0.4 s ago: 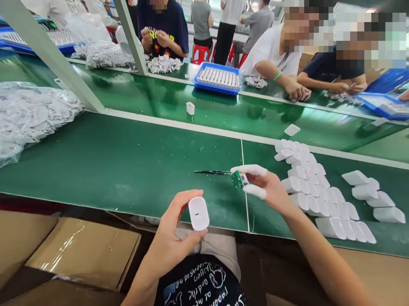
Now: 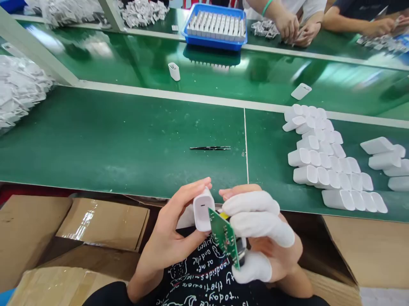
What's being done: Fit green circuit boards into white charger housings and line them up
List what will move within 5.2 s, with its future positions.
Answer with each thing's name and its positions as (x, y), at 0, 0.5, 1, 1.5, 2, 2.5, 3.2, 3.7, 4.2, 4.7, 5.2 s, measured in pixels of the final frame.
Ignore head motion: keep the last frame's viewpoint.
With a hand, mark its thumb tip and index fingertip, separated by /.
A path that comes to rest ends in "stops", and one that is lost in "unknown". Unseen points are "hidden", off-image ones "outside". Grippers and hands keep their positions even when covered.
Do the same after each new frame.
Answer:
white charger housing: (203, 210) (209, 219) (208, 216) (207, 215) (214, 209) (217, 208) (217, 212) (211, 206) (211, 212) (209, 215) (205, 192)
green circuit board: (226, 238) (214, 242) (210, 236) (205, 232) (208, 213) (215, 210) (217, 216) (212, 208) (211, 214) (207, 219) (209, 194)
left hand: (209, 222)/(206, 189) (211, 230)/(215, 198) (210, 228)/(215, 195) (210, 228)/(215, 195) (217, 218)/(216, 189) (217, 213)/(220, 191) (215, 216)/(226, 200) (212, 212)/(224, 192) (212, 218)/(223, 195) (208, 218)/(221, 201) (213, 203)/(206, 173)
right hand: (237, 279)/(230, 232) (222, 261)/(218, 231) (213, 252)/(214, 225) (212, 250)/(213, 222) (215, 224)/(220, 182) (217, 210)/(214, 189) (218, 207)/(212, 208) (221, 200)/(211, 201) (219, 200)/(224, 212) (212, 215)/(209, 215) (214, 200)/(216, 181)

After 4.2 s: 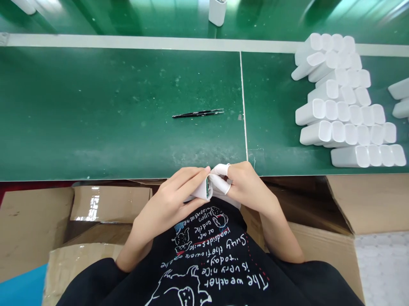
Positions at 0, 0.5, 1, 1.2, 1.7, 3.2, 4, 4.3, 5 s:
white charger housing: (204, 188) (201, 192) (193, 168) (203, 162) (200, 171) (209, 178) (174, 173) (194, 172) (211, 16)
green circuit board: (208, 188) (204, 193) (202, 166) (201, 167) (200, 171) hidden (174, 174) (194, 171) hidden
left hand: (205, 194)/(215, 169) (201, 194)/(213, 175) (205, 179)/(190, 144) (212, 169)/(198, 134) (208, 176)/(198, 148) (217, 181)/(210, 153) (192, 175)/(181, 147) (196, 167)/(196, 142) (196, 157)/(205, 152)
right hand: (212, 174)/(219, 186) (205, 191)/(202, 192) (204, 176)/(205, 153) (209, 168)/(215, 153) (197, 180)/(202, 179) (218, 168)/(210, 164) (176, 186)/(174, 165) (190, 175)/(184, 156) (208, 19)/(215, 3)

